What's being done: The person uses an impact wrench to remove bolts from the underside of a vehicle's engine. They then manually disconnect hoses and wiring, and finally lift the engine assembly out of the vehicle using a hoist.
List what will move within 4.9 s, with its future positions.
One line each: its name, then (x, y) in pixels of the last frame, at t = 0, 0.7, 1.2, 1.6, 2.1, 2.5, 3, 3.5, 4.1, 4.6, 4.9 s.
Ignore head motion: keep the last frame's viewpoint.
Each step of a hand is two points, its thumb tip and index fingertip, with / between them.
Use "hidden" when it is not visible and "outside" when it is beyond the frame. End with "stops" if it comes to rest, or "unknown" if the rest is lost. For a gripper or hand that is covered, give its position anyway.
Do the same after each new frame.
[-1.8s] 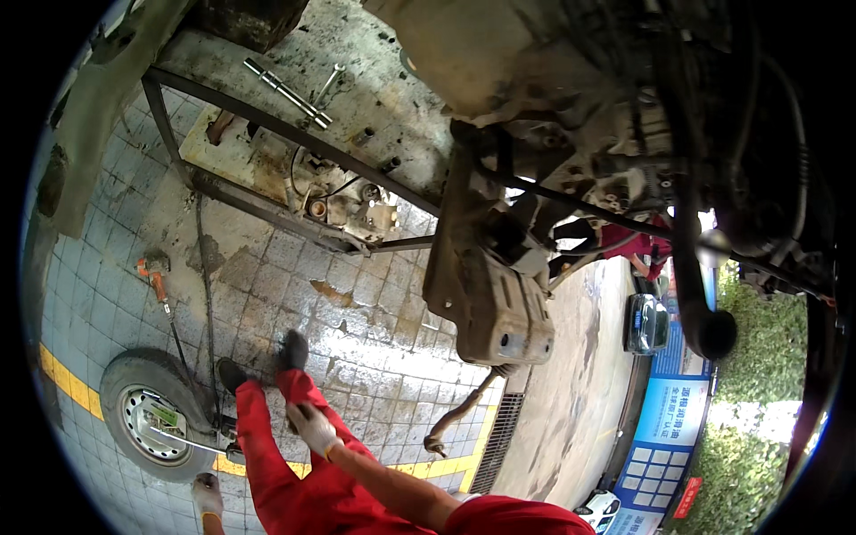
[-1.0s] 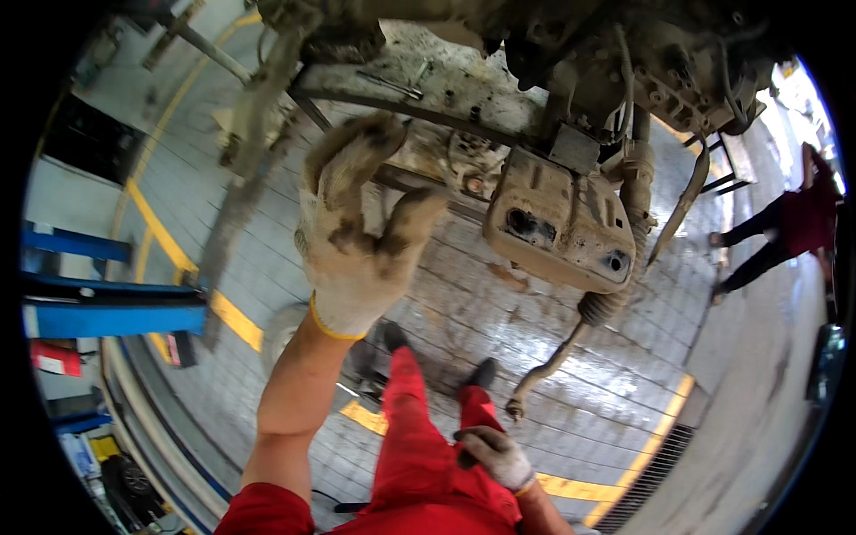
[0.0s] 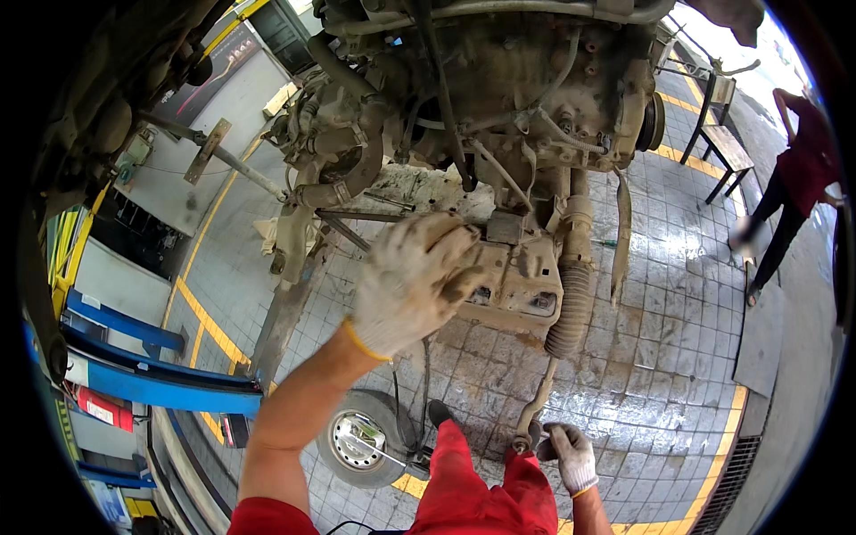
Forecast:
engine and transmission assembly: (488, 87) (488, 87) (488, 87) (488, 87) (488, 87) (488, 87) (488, 87) (503, 12) (537, 57) (528, 48) (511, 32)
round rubber engine mount: (548, 448) (538, 420) (563, 420) (550, 412) (562, 415) (580, 424) (607, 381) (601, 112) hidden hidden hidden
worn rubber engine mount: (504, 227) (496, 225) (491, 228) (494, 226) (481, 227) (476, 225) (478, 228) (472, 237) (482, 227) (486, 223) (496, 220)
left hand: (473, 274)/(456, 218) (517, 254)/(496, 229) (515, 252)/(494, 234) (512, 252)/(495, 233) (507, 251)/(491, 232) (505, 251)/(487, 233) (511, 255)/(488, 232) (511, 256)/(481, 240) (520, 247)/(491, 228) (523, 249)/(497, 232) (527, 246)/(490, 228)
right hand: (557, 429)/(547, 430) (557, 407)/(544, 401) (583, 402)/(567, 398) (568, 392)/(554, 391) (582, 395)/(565, 392) (603, 403)/(584, 401) (632, 362)/(614, 351) (617, 77)/(592, 78) (532, 48)/(527, 42) (539, 16)/(524, 16) outside/(519, 5)

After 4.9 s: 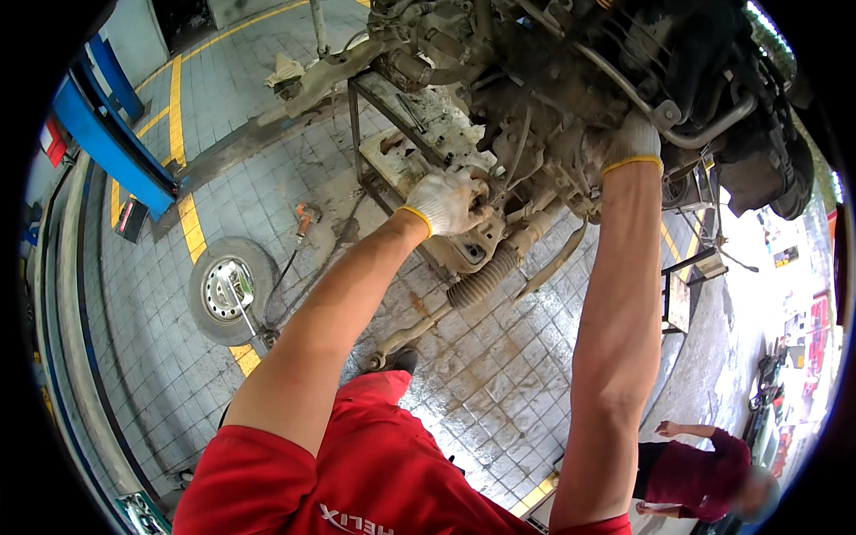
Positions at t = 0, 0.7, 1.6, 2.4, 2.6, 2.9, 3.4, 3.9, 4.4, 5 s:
engine and transmission assembly: (602, 87) (598, 64) (577, 42) stops
round rubber engine mount: hidden hidden (507, 228) (508, 161) (507, 147) (517, 145) (502, 129) hidden hidden hidden
worn rubber engine mount: (477, 186) (487, 191) hidden (369, 175) (285, 206) (247, 199) (396, 46) (407, 46) (407, 46) hidden
left hand: (490, 214)/(474, 184) (497, 213)/(485, 190) (490, 210)/(480, 178) (379, 187)/(366, 176) (292, 212)/(288, 206) (256, 199)/(252, 194) (385, 74)/(392, 55) unknown
right hand: (640, 91)/(623, 79) (650, 94)/(629, 84) (535, 182)/(517, 191) (514, 170)/(515, 149) (526, 130)/(532, 112) (517, 145)/(508, 117) (494, 117)/(493, 122) (493, 151)/(498, 121) (486, 141)/(492, 121) (487, 137)/(494, 123)

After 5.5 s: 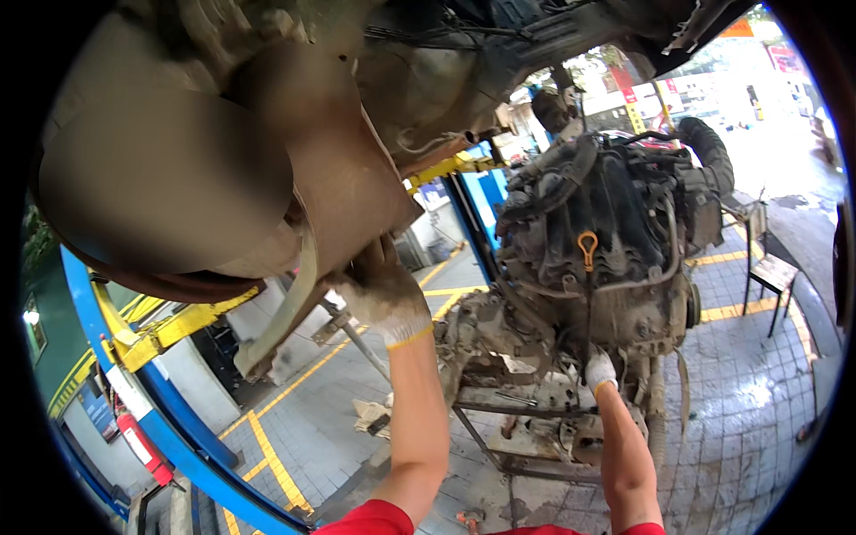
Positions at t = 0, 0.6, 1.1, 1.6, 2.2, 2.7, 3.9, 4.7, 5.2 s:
suspension control arm with brake hub: (334, 181) (444, 92) (542, 0) outside hidden hidden hidden hidden hidden
left hand: (316, 289)/(321, 230) (444, 118)/(462, 86) outside unknown
right hand: (589, 358)/(586, 349) (608, 338)/(612, 336) (616, 335)/(621, 338) (605, 336)/(611, 335) (614, 347)/(617, 344) (631, 380)/(638, 366) (612, 363)/(623, 344) (569, 368)/(572, 343) (557, 368)/(568, 340)

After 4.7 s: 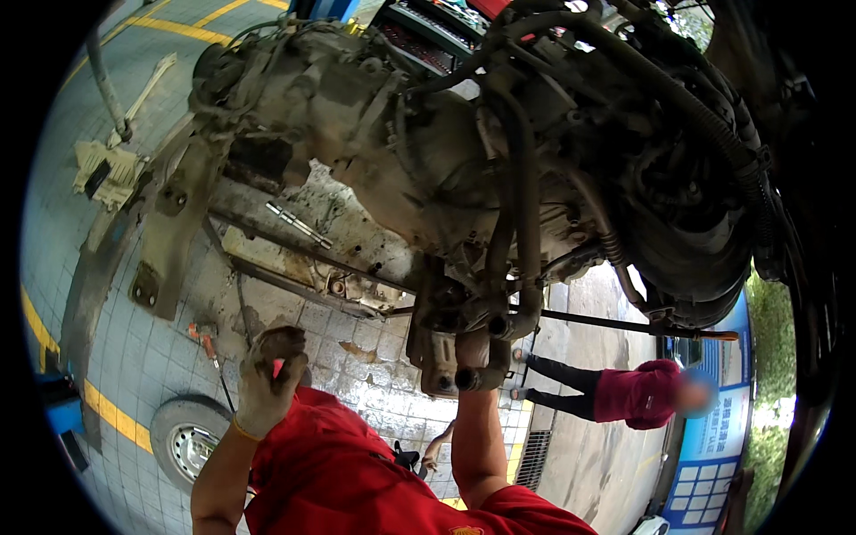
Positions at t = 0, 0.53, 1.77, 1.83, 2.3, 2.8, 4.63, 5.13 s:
black corrugated wiring harness: (655, 87) (655, 87) (655, 87) (655, 87) (655, 87) (655, 87) outside outside
left hand: (294, 360)/(288, 346) (514, 195)/(527, 126) (538, 184)/(547, 147) (533, 169)/(544, 130) (534, 87)/(562, 62) (529, 64)/(542, 22) outside outside
right hand: (495, 335)/(501, 285) (488, 337)/(504, 284) (473, 302)/(478, 280) (472, 302)/(476, 281) (465, 307)/(469, 287) (513, 329)/(513, 319) unknown

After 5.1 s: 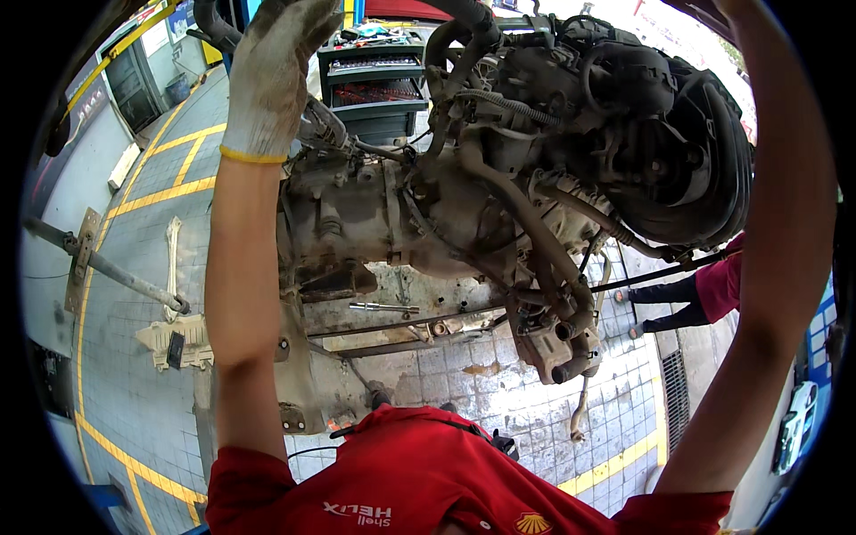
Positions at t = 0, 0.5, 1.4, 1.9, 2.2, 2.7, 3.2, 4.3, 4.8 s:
engine and transmission assembly: (522, 167) (522, 167) (584, 182) (572, 169) (572, 165) (544, 149) (540, 142) (569, 138) (567, 143)
black corrugated wiring harness: (221, 27) (266, 35) (263, 246) (318, 263) (295, 207) (273, 159) (329, 223) (372, 182) (372, 182)
left hand: (243, 35)/(273, 1) (283, 66)/(329, 38) (214, 319)/(231, 289) (179, 235)/(196, 214) (148, 185)/(159, 160) (139, 159)/(144, 131) (223, 220)/(226, 208) (520, 162)/(516, 119) (538, 114)/(534, 108)

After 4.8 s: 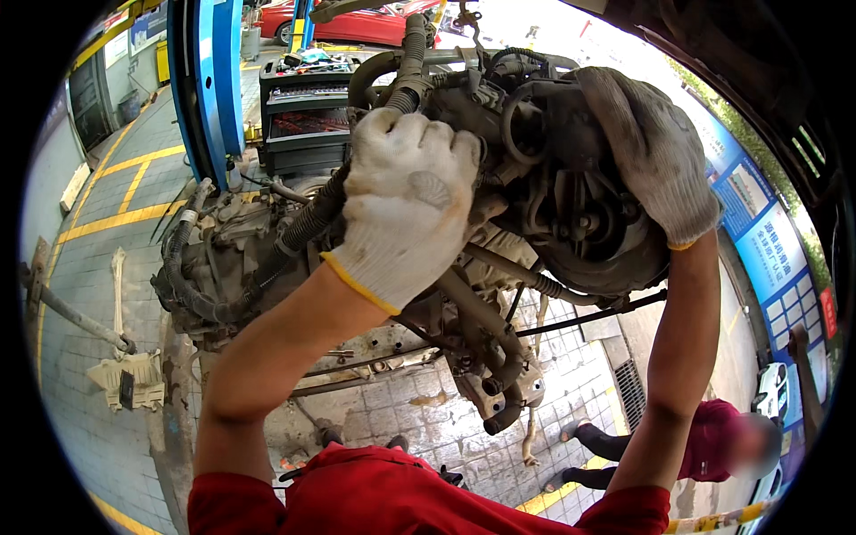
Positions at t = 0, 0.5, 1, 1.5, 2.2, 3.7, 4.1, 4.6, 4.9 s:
engine and transmission assembly: (495, 194) (490, 199) (499, 198) (492, 206) (489, 210) (481, 212) (482, 206) stops
left hand: (461, 165)/(457, 158) (465, 137)/(451, 144) (461, 165)/(457, 145) (449, 153)/(444, 118) (466, 147)/(445, 132) (453, 144)/(445, 97) (463, 175)/(442, 107) (488, 113)/(483, 79) (488, 113)/(484, 90)
right hand: (606, 121)/(584, 74) (605, 115)/(579, 67) (604, 117)/(576, 66) (594, 99)/(580, 70) (591, 96)/(581, 77) (591, 95)/(584, 80) (602, 125)/(572, 68) (605, 124)/(577, 70) (616, 115)/(582, 65)

